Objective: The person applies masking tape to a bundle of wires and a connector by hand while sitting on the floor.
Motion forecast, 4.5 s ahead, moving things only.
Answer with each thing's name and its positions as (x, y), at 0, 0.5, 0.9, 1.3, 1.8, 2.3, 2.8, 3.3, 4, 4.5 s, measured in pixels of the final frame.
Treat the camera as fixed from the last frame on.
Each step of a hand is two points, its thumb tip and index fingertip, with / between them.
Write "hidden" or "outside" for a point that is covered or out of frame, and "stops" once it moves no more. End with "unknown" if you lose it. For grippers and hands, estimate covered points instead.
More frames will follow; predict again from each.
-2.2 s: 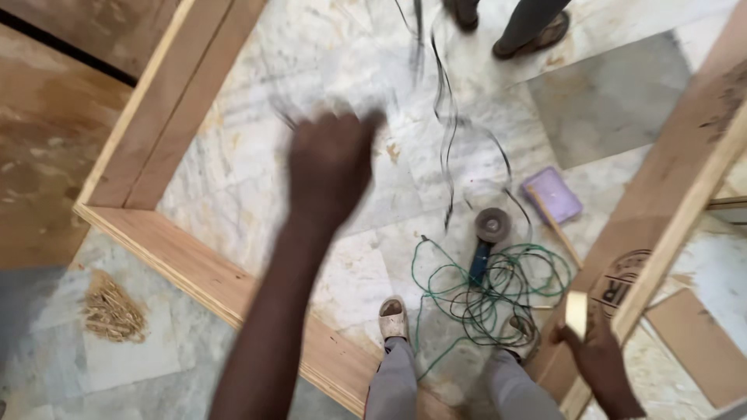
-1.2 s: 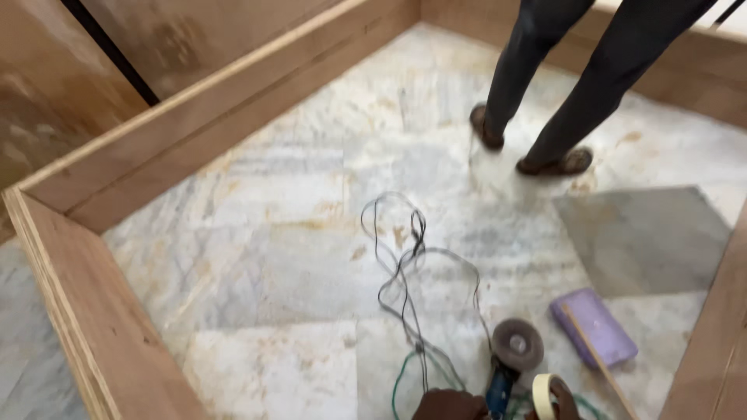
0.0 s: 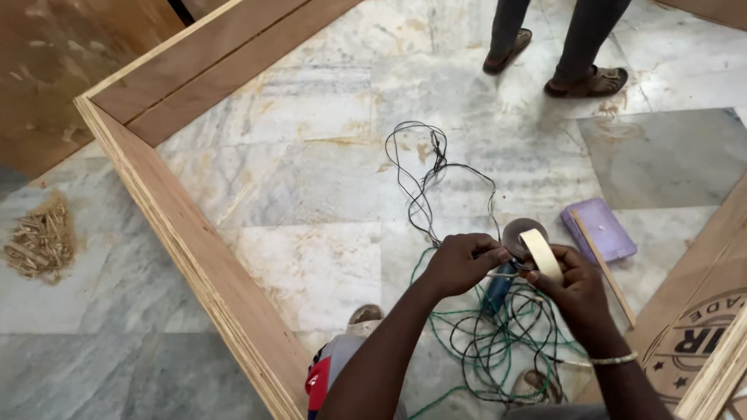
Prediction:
masking tape roll: (539, 257) (578, 246) (557, 245) (565, 246) (569, 236) (507, 259) (491, 280) (486, 282) stops
left hand: (501, 253)/(494, 257) (502, 276)/(514, 271) (513, 267)/(522, 251) (525, 290)/(528, 282) (477, 237)/(475, 215) (487, 232)/(497, 238) (500, 244)/(495, 266) (500, 249)/(487, 274) (498, 250)/(486, 269) (497, 244)/(491, 269)
right hand: (533, 272)/(538, 252) (571, 263)/(577, 241) (566, 262)/(562, 242) (575, 260)/(572, 238) (571, 251)/(567, 227) (540, 272)/(529, 252) (526, 287)/(521, 256) (518, 297)/(513, 270) (516, 294)/(511, 269) (517, 287)/(516, 267)

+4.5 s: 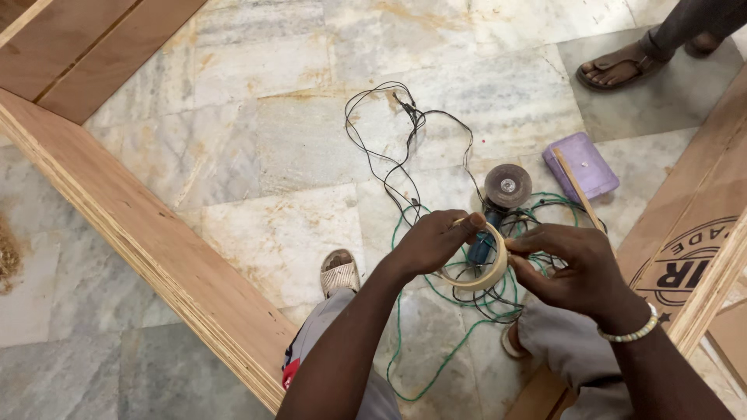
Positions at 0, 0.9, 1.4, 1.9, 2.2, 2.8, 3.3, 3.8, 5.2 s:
masking tape roll: (470, 254) (464, 274) (523, 232) (505, 227) (513, 242) (489, 241) (489, 243) (492, 240) (484, 212)
black electrical wire: (418, 205) (413, 203) (416, 186) (420, 189) (416, 182) (419, 193) (424, 195) (425, 192) (424, 198)
left hand: (483, 215)/(476, 240) (485, 234)/(490, 258) (468, 212)/(476, 191) (488, 226)/(482, 219) (460, 207)/(453, 185) (456, 208)/(463, 194) (478, 225)/(482, 210) (474, 210)/(469, 211) (489, 245)/(488, 241)
right hand: (510, 264)/(507, 241) (507, 277)/(488, 238) (523, 243)/(549, 187) (497, 243)/(503, 209) (522, 216)/(516, 228) (501, 218)/(496, 234) (488, 217)/(484, 235) (483, 222)/(476, 232) (496, 217)/(497, 190)

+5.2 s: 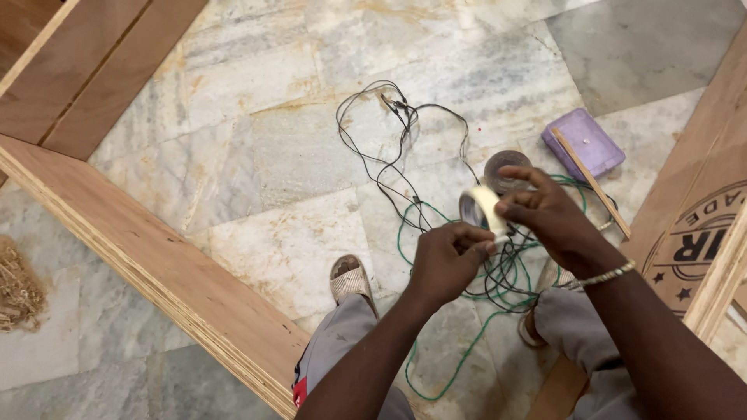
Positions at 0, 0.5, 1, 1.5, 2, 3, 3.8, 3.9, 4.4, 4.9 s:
masking tape roll: (483, 212) (508, 232) (489, 236) (481, 214) (493, 198) (475, 242) (482, 199) (487, 182) (519, 183) (489, 244)
left hand: (490, 246)/(489, 242) (455, 217)/(460, 218) (462, 224)/(464, 219) (478, 238)/(480, 231) (491, 239)/(480, 218) (467, 221)/(466, 221) (479, 231)/(477, 231) (469, 223)/(466, 224) (455, 210)/(458, 217) (443, 207)/(449, 213)
right hand: (495, 216)/(494, 188) (525, 247)/(512, 231) (500, 218)/(474, 227) (496, 202)/(489, 187) (512, 210)/(501, 207) (501, 252)/(501, 196) (482, 206)/(479, 219) (504, 189)/(492, 199) (542, 206)/(534, 186) (513, 268)/(512, 261)

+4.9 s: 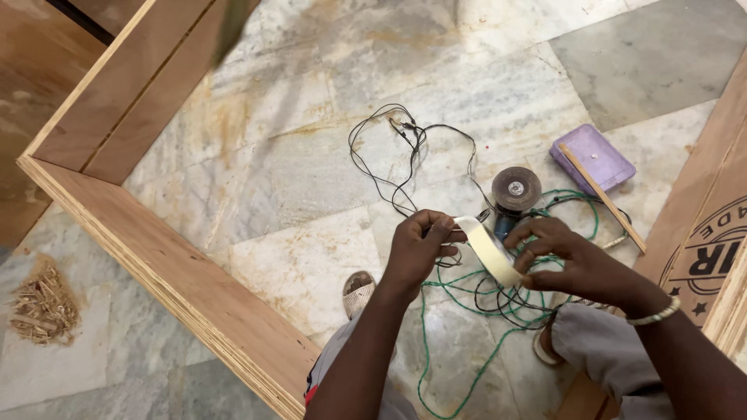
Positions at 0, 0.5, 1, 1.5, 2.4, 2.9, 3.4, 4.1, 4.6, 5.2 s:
masking tape roll: (496, 253) (490, 259) (500, 200) (502, 240) (487, 224) (500, 215) (513, 221) (514, 249) (509, 238) (503, 228)
black electrical wire: (426, 208) (438, 212) (433, 210) (427, 206) (441, 206) (446, 207) (433, 213) (434, 214) (429, 217) (427, 218)
left hand: (449, 218)/(456, 224) (487, 252)/(487, 250) (467, 234)/(463, 238) (449, 219)/(454, 227) (493, 261)/(497, 236) (484, 257)/(494, 235) (468, 225)/(482, 232) (487, 234)/(484, 237) (501, 231)/(495, 230) (495, 225)/(495, 224)
right hand: (521, 277)/(520, 270) (500, 211)/(499, 221) (515, 219)/(515, 183) (515, 270)/(515, 242) (534, 189)/(493, 191) (505, 219)/(500, 208) (523, 255)/(525, 222) (519, 235)/(515, 210) (506, 250)/(508, 225) (504, 231)/(506, 228)

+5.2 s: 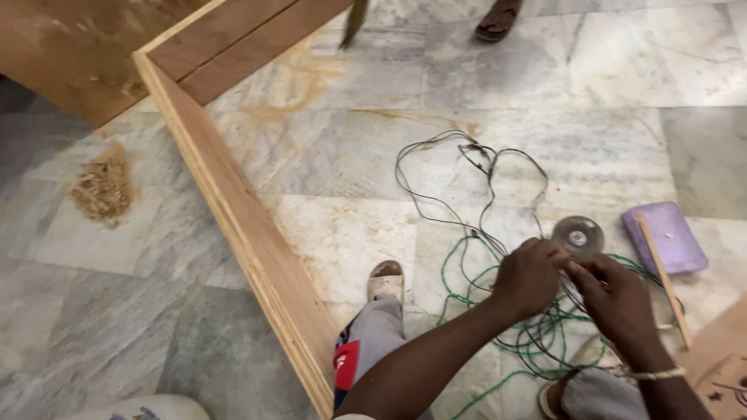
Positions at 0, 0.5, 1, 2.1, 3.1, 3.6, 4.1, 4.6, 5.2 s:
masking tape roll: (567, 266) (616, 251) (566, 254) (596, 330) hidden hidden (656, 416) outside outside
black electrical wire: (490, 233) (523, 220) (537, 240) (541, 264) (538, 230) (583, 291) (577, 372) (545, 393) (552, 386)
left hand: (559, 260)/(558, 260) (505, 216)/(509, 219) (545, 246)/(533, 243) (554, 337)/(557, 336) (458, 215)/(449, 213) (520, 294)/(520, 288) (580, 344)/(582, 310) outside outside/(568, 406)
right hand: (569, 269)/(569, 267) (588, 256)/(617, 210) (576, 269)/(569, 279) (608, 353)/(610, 352) (656, 262)/(661, 254) (651, 294)/(653, 283) outside/(732, 391) outside/(590, 410) outside

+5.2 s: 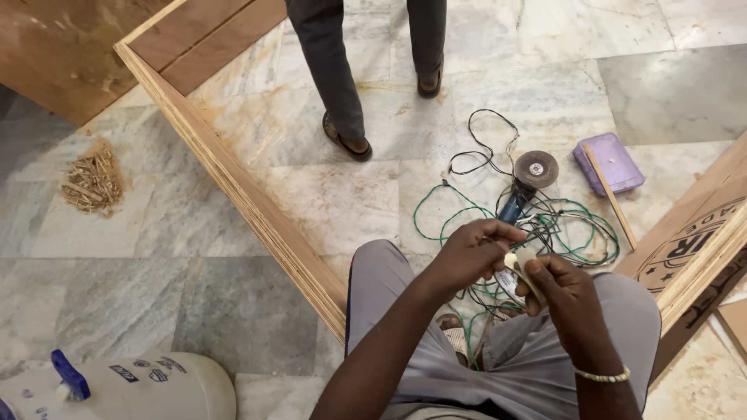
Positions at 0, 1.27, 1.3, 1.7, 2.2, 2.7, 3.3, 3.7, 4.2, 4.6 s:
masking tape roll: (519, 272) (504, 283) (504, 284) (503, 293) (506, 256) (529, 295) (543, 299) (535, 283) (527, 262) (548, 313)
black electrical wire: (508, 222) (515, 237) (515, 238) (502, 244) (506, 233) (513, 240) (510, 243) (517, 231) (519, 232) (521, 238)
left hand: (508, 245)/(520, 236) (504, 283)/(495, 277) (503, 281)/(495, 276) (504, 282)/(499, 279) (509, 292)/(492, 267) (520, 282)/(513, 262) (523, 303)/(502, 253) (500, 256)/(507, 244) (516, 276)/(513, 275) (511, 300)/(516, 298)
right hand: (531, 262)/(521, 280) (513, 277)/(508, 272) (512, 279)/(508, 270) (527, 250)/(535, 248) (497, 255)/(503, 235) (521, 315)/(532, 286) (599, 226)/(554, 212) (601, 272)/(560, 253) (529, 290)/(535, 279) (594, 252)/(547, 258)

